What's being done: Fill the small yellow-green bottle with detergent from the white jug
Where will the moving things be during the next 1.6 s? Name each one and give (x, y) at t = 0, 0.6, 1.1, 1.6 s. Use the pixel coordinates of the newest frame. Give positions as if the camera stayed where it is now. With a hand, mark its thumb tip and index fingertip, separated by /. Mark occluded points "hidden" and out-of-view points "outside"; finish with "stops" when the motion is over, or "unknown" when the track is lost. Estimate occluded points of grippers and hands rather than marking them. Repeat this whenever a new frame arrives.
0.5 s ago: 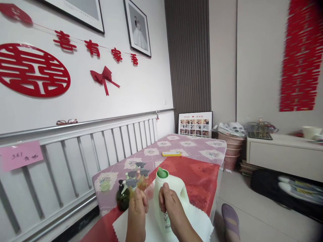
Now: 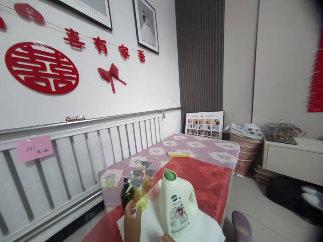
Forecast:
white detergent jug: (177, 205) (175, 201) (176, 201) (181, 193)
left hand: (139, 203)/(134, 201) (142, 200)/(134, 193) stops

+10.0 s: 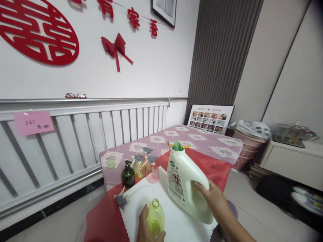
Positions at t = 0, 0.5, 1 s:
white detergent jug: (187, 185) (202, 204) (204, 216)
left hand: (157, 235)/(144, 207) (153, 229)/(141, 207) (153, 229)/(144, 207)
right hand: (194, 180)/(195, 179) (209, 192)/(208, 192) (212, 204)/(212, 196)

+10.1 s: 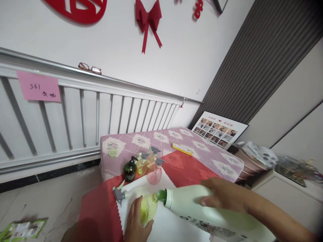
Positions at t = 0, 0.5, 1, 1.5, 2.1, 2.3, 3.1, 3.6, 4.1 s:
right hand: (202, 201)/(204, 198) (204, 201)/(205, 198) (205, 203)/(205, 198) (204, 203)/(206, 199) (207, 205)/(206, 200) (207, 204)/(206, 200) (208, 205)/(205, 200) (205, 204)/(205, 199) (205, 204)/(204, 198)

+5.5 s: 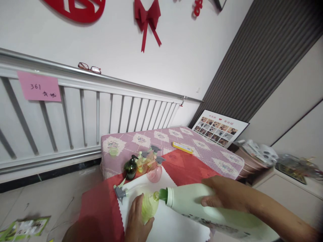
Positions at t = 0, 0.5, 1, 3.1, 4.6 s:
white detergent jug: (212, 212) (212, 213) (212, 213) (209, 215) (186, 197)
left hand: (147, 218)/(141, 195) (147, 218)/(141, 195) (147, 218)/(141, 195) (147, 217)/(139, 195) (141, 224)/(132, 197)
right hand: (204, 200)/(205, 195) (205, 200)/(206, 197) (205, 201)/(207, 197) (207, 206)/(203, 200) (193, 208)/(193, 205)

